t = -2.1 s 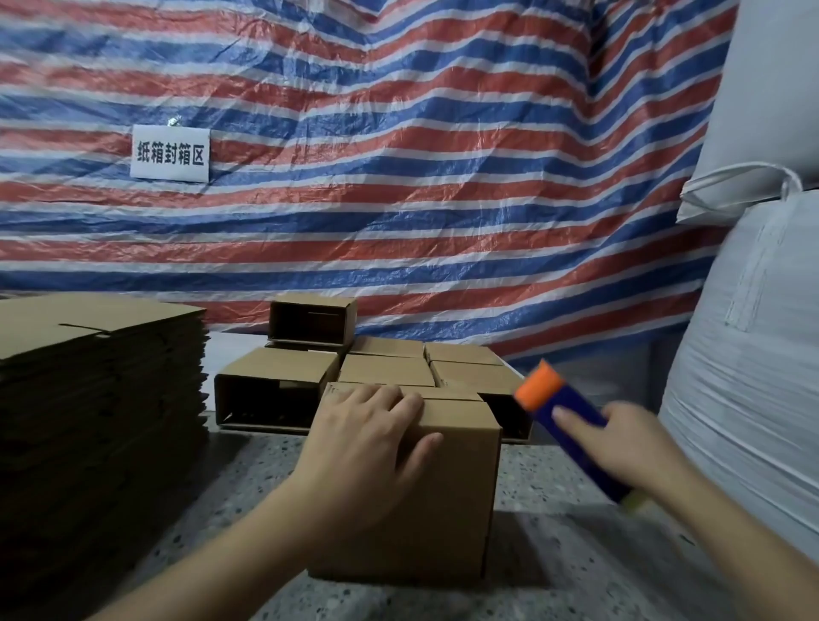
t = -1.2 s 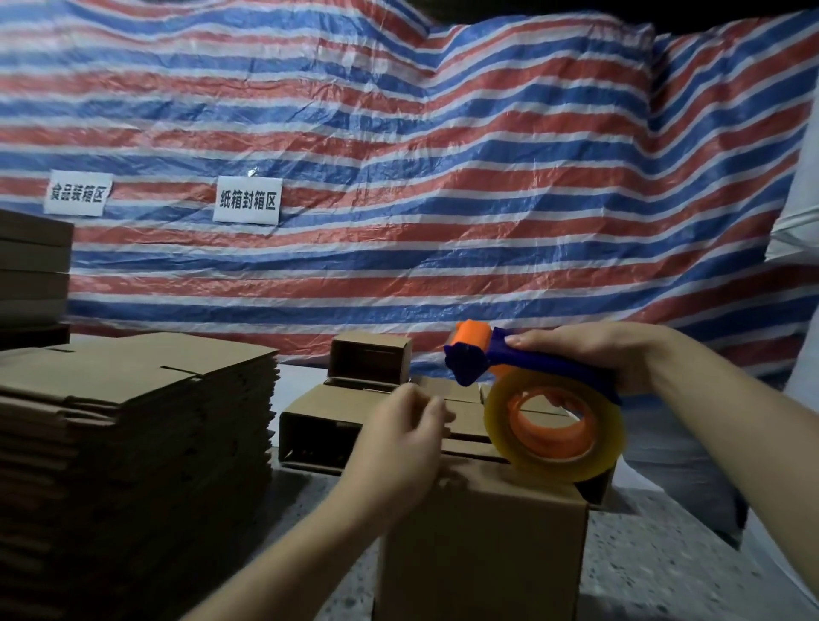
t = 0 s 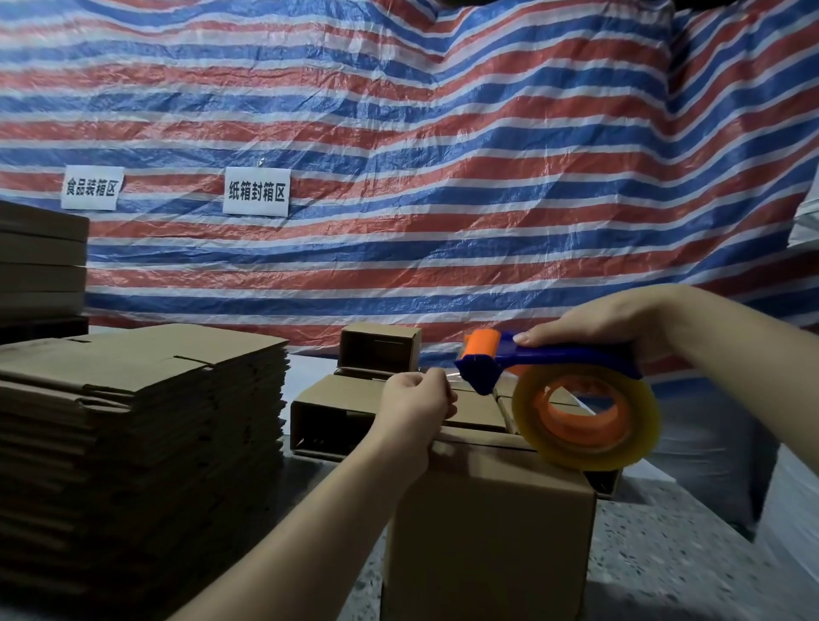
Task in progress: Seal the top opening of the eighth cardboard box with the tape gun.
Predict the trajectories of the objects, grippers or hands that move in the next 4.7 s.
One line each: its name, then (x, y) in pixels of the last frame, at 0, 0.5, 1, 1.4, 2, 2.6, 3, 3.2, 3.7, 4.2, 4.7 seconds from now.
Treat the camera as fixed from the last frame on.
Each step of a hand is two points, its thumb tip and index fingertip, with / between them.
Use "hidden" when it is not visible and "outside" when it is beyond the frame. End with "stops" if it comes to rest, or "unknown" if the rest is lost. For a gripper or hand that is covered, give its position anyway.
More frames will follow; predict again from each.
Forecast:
blue and orange tape gun: (569, 397) (589, 401) (569, 403) (556, 402) (552, 405) (547, 406) (550, 405) (554, 404) (635, 422) (636, 429) (683, 442)
left hand: (437, 380)/(449, 393) (399, 376)/(406, 383) (392, 396)/(391, 423) (381, 415)/(383, 441) (396, 427)/(393, 468) (363, 427)/(373, 447) (424, 425)/(432, 407) (423, 424)/(430, 412) (425, 415)/(430, 406) (531, 490)/(492, 429) (533, 498)/(500, 432)
right hand: (515, 341)/(534, 365) (528, 354)/(549, 374) (500, 373)/(536, 387) (482, 383)/(526, 391) (479, 384)/(521, 393) (475, 390)/(514, 392) (476, 384)/(518, 391) (481, 388)/(531, 395) (553, 411)/(606, 414) (558, 410)/(602, 414) (605, 424)/(645, 428)

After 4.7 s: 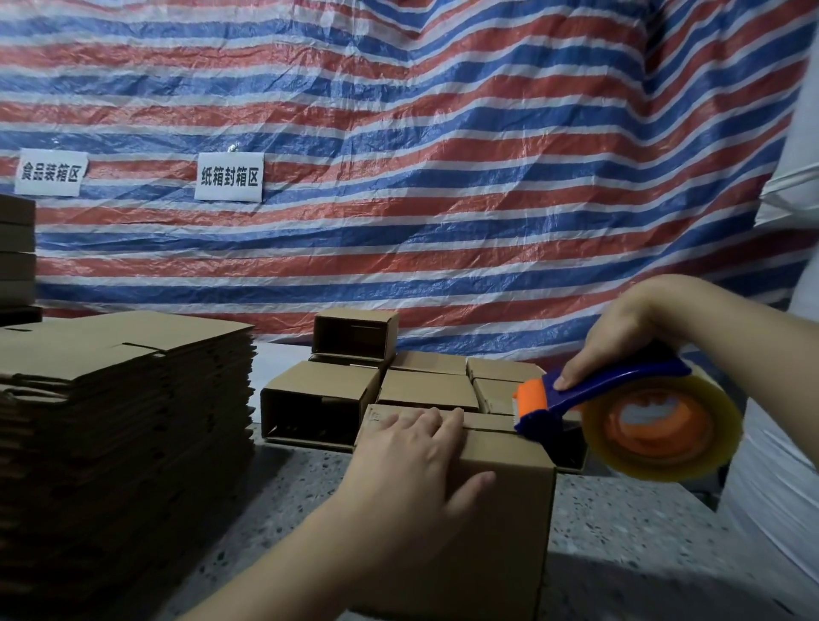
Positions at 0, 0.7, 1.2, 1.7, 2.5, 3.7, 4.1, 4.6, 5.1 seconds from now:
blue and orange tape gun: (637, 414) (689, 407) (688, 447) (727, 444) (653, 541) outside stops
left hand: (493, 474)/(464, 411) (553, 476)/(504, 431) (572, 485)/(521, 435) (569, 479)/(529, 427) (570, 479)/(532, 430) (554, 488)/(520, 422) (567, 496)/(523, 424) (529, 490)/(521, 415) (546, 483)/(519, 411)
right hand: (564, 399)/(608, 402) (598, 389)/(634, 394) (594, 424)/(630, 432) (626, 419)/(664, 429) (599, 525)/(635, 497) (531, 453)/(534, 470) (563, 399)/(543, 400) (543, 425)/(492, 445) (543, 414)/(479, 439)

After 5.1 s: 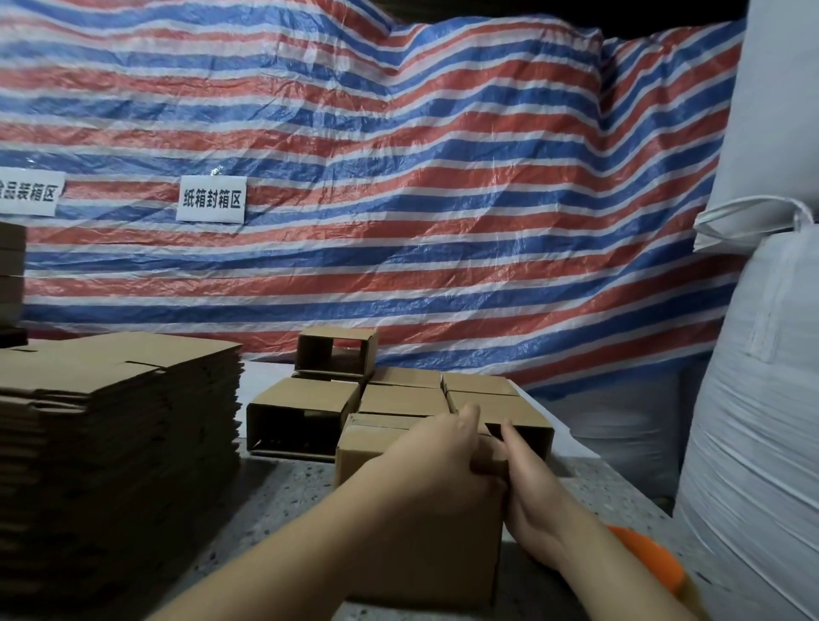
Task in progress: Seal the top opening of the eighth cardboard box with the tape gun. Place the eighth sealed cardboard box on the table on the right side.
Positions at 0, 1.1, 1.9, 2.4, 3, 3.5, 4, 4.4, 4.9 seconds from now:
small brown cardboard box: (420, 512) (418, 499) (409, 544) (415, 543) (425, 355) (421, 322) (409, 346) (406, 358) (404, 356)
left hand: (500, 474)/(480, 414) (358, 467)/(370, 457) (322, 487)/(353, 507) (340, 547)/(361, 525) (354, 348)/(369, 353) (377, 327)/(375, 333) (374, 351)/(367, 356) (376, 362)/(361, 365) (371, 315)/(365, 321)
right hand: (499, 417)/(446, 439) (484, 485)/(445, 514) (510, 492)/(487, 516) (470, 563)/(467, 508) (485, 358)/(474, 364) (464, 324)/(459, 310) (443, 354)/(446, 347) (424, 361)/(446, 356) (441, 299)/(450, 300)

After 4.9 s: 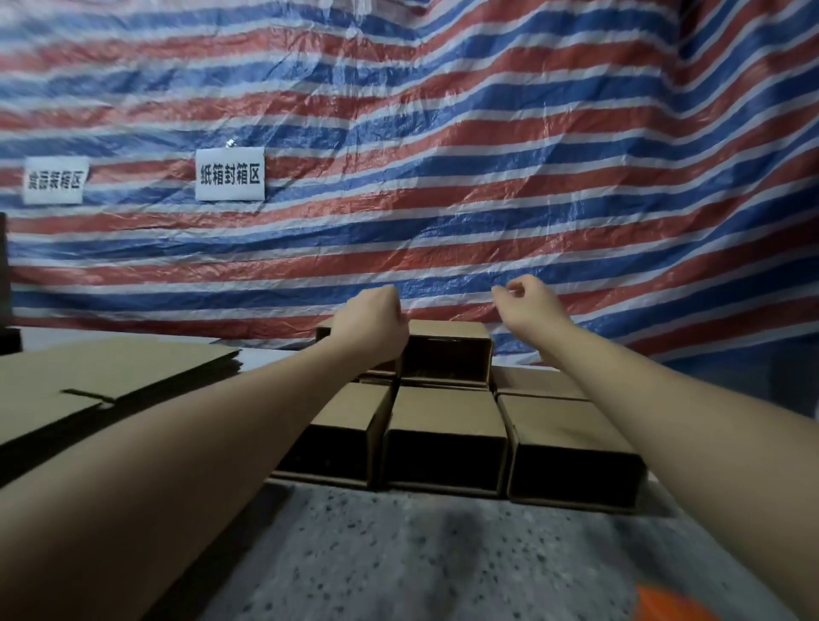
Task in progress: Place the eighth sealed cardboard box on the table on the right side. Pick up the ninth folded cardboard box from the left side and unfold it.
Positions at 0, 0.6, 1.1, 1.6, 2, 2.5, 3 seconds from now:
small brown cardboard box: (83, 378) (83, 378) (83, 378) (89, 370) (183, 312) (318, 306) (486, 496)
left hand: (400, 308)/(392, 316) (378, 604)/outside (144, 389)/(128, 363) (73, 436)/(49, 433) outside (61, 33)/(65, 92) (377, 349)/(366, 369)
right hand: (493, 284)/(504, 284) (483, 552)/(469, 598) (400, 416)/(385, 447) (235, 365)/(204, 305) (208, 321)/(209, 313) (422, 145)/(439, 175) (728, 370)/(746, 433)

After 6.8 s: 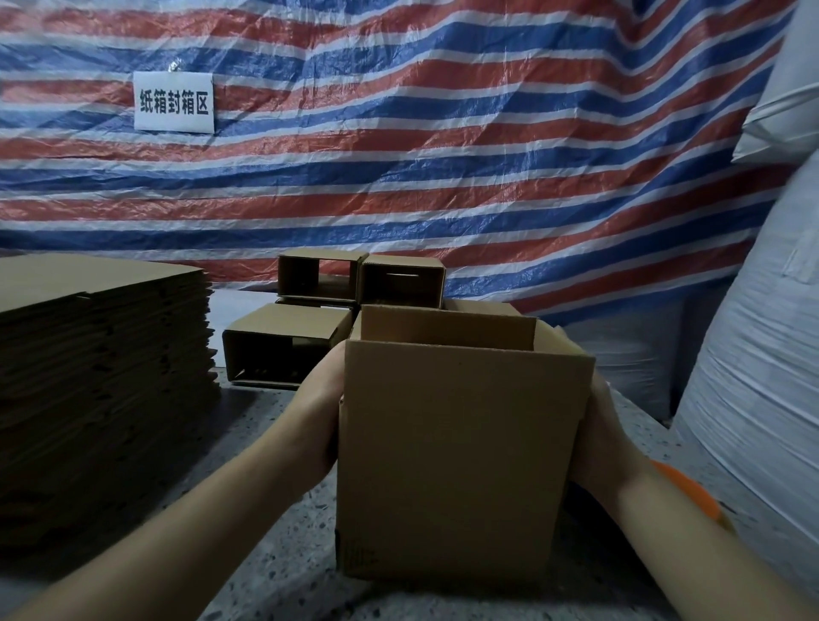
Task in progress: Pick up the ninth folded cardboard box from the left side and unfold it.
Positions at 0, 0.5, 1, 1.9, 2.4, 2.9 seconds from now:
small brown cardboard box: hidden (453, 450) (452, 452) (448, 462) (447, 467) (454, 472)

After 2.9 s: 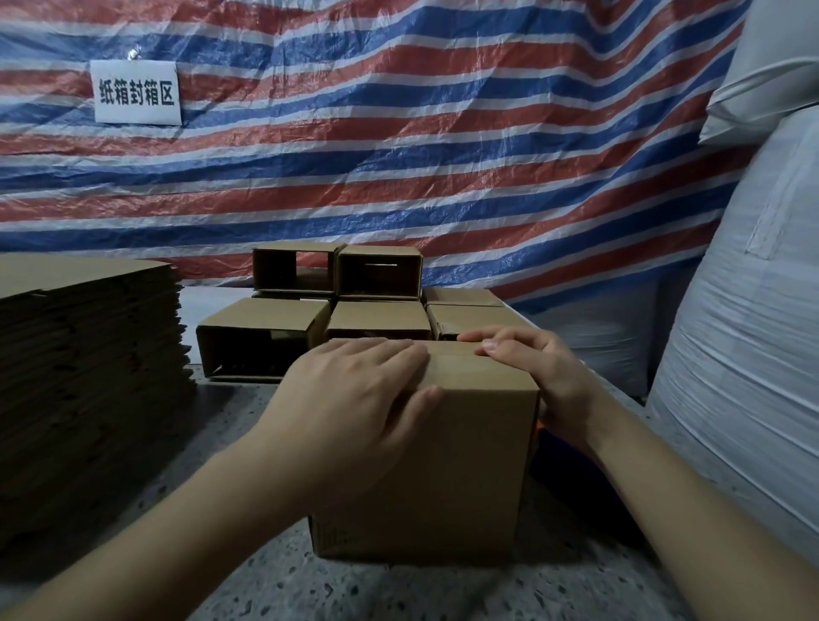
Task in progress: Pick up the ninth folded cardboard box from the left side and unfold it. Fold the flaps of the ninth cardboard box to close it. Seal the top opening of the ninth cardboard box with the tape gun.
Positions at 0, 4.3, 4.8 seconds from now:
left hand: (442, 380)/(442, 333) (350, 315)/(367, 340) (306, 306)/(316, 326)

